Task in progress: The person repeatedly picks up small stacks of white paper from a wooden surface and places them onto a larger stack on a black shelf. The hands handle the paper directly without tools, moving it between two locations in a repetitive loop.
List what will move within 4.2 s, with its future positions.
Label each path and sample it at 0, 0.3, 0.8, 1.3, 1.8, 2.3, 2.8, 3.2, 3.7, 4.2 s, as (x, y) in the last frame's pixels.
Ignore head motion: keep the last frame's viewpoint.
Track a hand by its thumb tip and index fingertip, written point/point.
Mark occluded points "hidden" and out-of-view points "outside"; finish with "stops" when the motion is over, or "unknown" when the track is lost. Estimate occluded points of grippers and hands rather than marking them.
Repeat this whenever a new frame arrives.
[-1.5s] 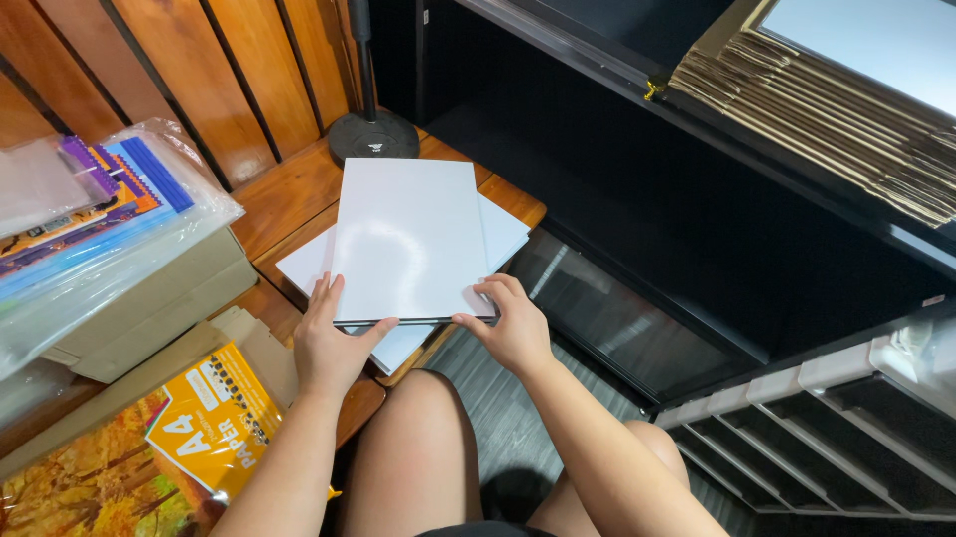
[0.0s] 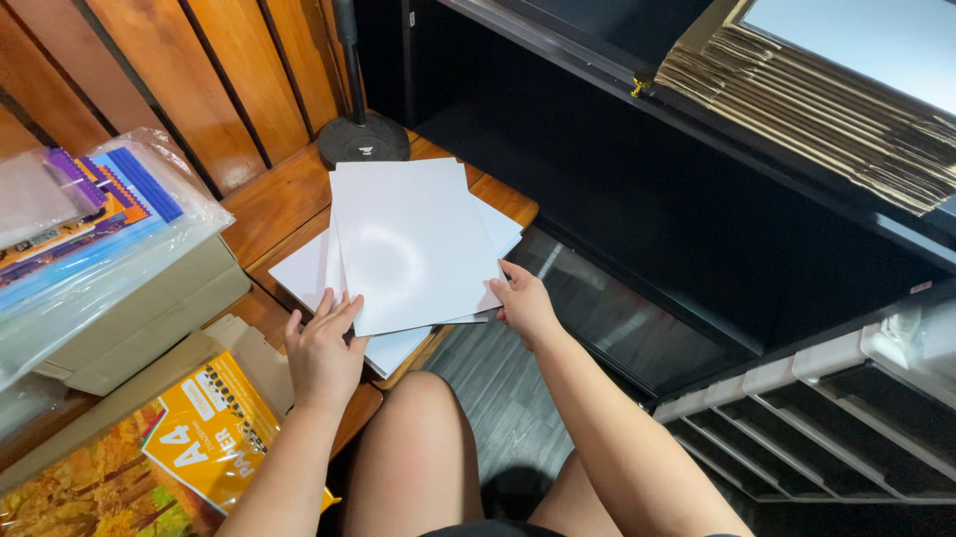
thin stack of glossy white paper: (414, 243) (414, 243) (414, 240) (414, 241) (417, 242) (456, 207) (648, 77) outside outside outside
left hand: (367, 332)/(359, 302) (365, 332)/(367, 303) (375, 307)/(346, 284) (378, 317)/(344, 281) (368, 313)/(338, 268) (411, 326)/(373, 259) (590, 228)/(532, 120) (737, 103)/(694, 4) (810, 29)/outside (812, 29)/outside
right hand: (494, 279)/(501, 264) (503, 273)/(502, 267) (506, 273)/(498, 267) (504, 277)/(500, 266) (511, 277)/(504, 262) (580, 265)/(567, 244) (805, 185)/(800, 154) outside outside outside

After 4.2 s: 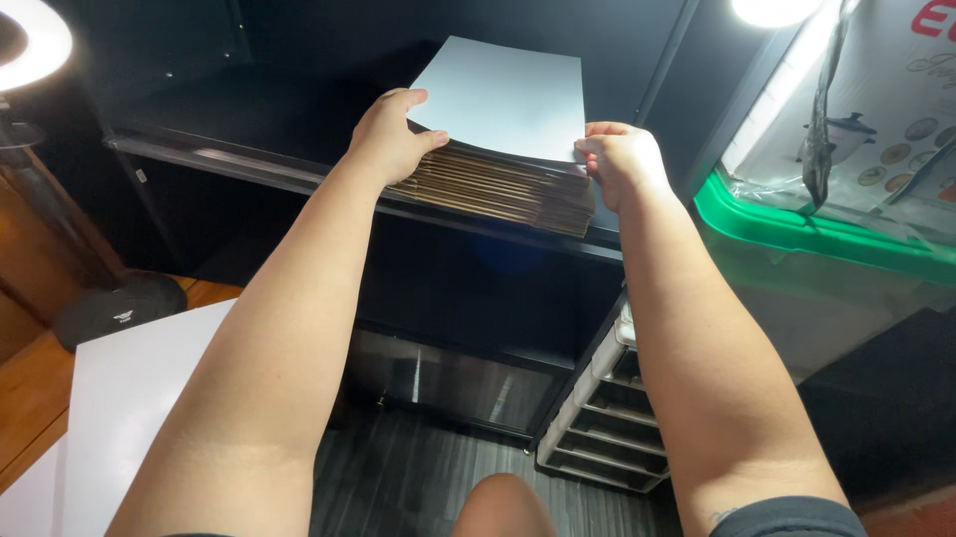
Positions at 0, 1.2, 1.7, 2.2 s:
thin stack of glossy white paper: (505, 95) (506, 115) stops
left hand: (444, 135)/(420, 92) (448, 143)/(424, 109) stops

